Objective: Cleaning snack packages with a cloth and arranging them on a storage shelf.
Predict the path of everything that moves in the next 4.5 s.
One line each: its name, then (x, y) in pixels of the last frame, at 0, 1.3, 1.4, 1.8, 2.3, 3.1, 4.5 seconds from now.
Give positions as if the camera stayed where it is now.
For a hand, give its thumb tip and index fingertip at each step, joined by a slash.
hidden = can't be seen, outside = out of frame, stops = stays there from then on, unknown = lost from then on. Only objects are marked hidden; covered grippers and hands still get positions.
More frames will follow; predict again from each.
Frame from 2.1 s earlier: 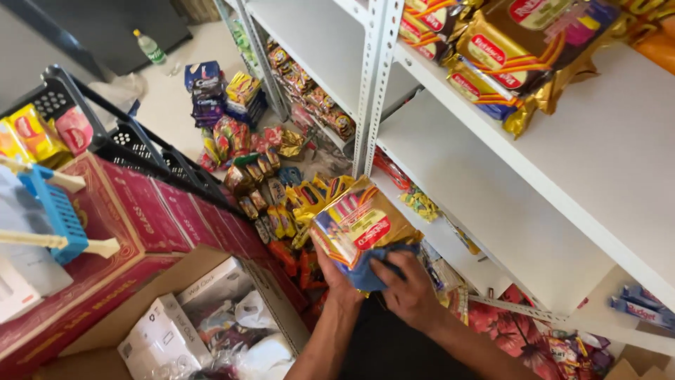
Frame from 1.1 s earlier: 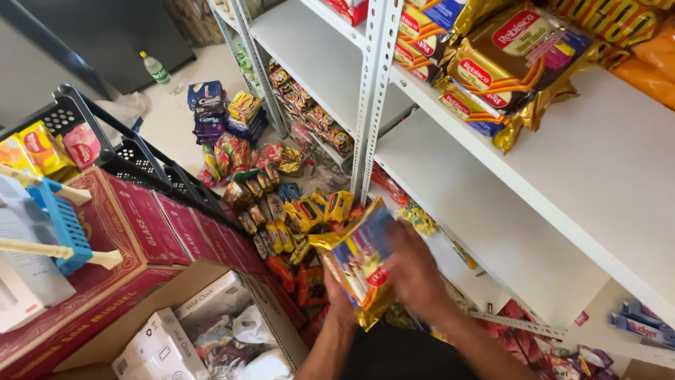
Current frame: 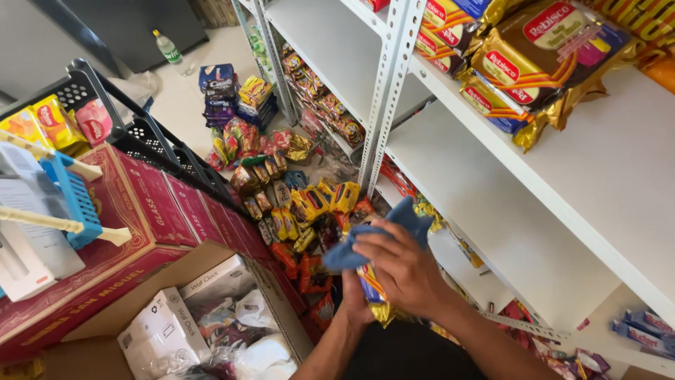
gold Rebisco snack pack: (373, 287) (382, 291) (377, 300) (376, 281) (364, 245) (391, 287) (417, 310)
blue cloth: (378, 237) (412, 236) (408, 236) (404, 249) (399, 276) outside (674, 232)
left hand: (345, 247)/(387, 239) (352, 258)/(397, 260) (351, 262)/(391, 263) (343, 252)/(391, 251) (322, 242)/(362, 227) (349, 257)/(385, 256) (383, 259)/(423, 275)
right hand: (376, 269)/(358, 254) (411, 261)/(399, 242) (404, 269)/(387, 251) (405, 272)/(398, 259) (406, 292)/(405, 276) outside (429, 267)/(431, 264)

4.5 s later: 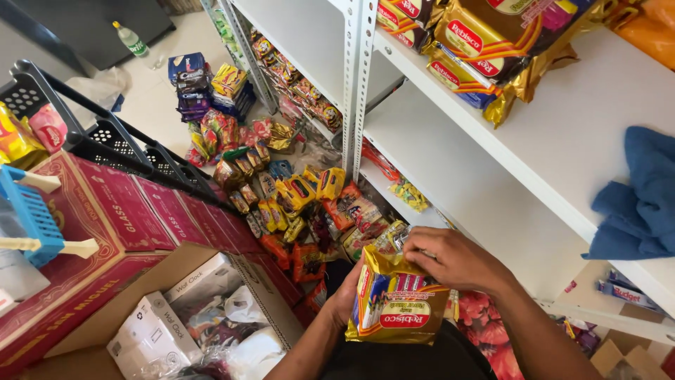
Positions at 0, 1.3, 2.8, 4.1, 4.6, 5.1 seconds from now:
gold Rebisco snack pack: (400, 302) (398, 237) (617, 89) outside outside outside
left hand: (364, 251)/(406, 264) (366, 217)/(384, 223) (472, 102)/(475, 60) (460, 19)/outside (457, 39)/outside (448, 38)/outside
right hand: (408, 258)/(411, 255) (446, 230)/(437, 222) outside outside outside outside

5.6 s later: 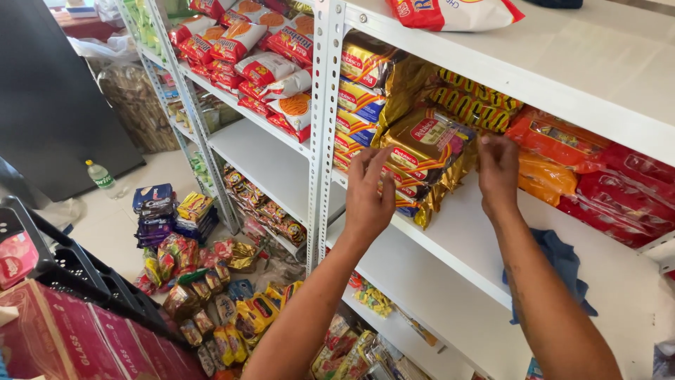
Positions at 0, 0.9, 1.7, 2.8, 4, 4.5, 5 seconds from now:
left hand: (388, 174)/(390, 147) (375, 169)/(374, 144) (381, 194)/(383, 151) (382, 206)/(371, 173) unknown
right hand: (483, 140)/(483, 141) (486, 166)/(491, 157) (464, 156)/(473, 148) (481, 167)/(491, 151) (465, 183)/(471, 170) (443, 192)/(449, 176) (436, 189)/(438, 175)

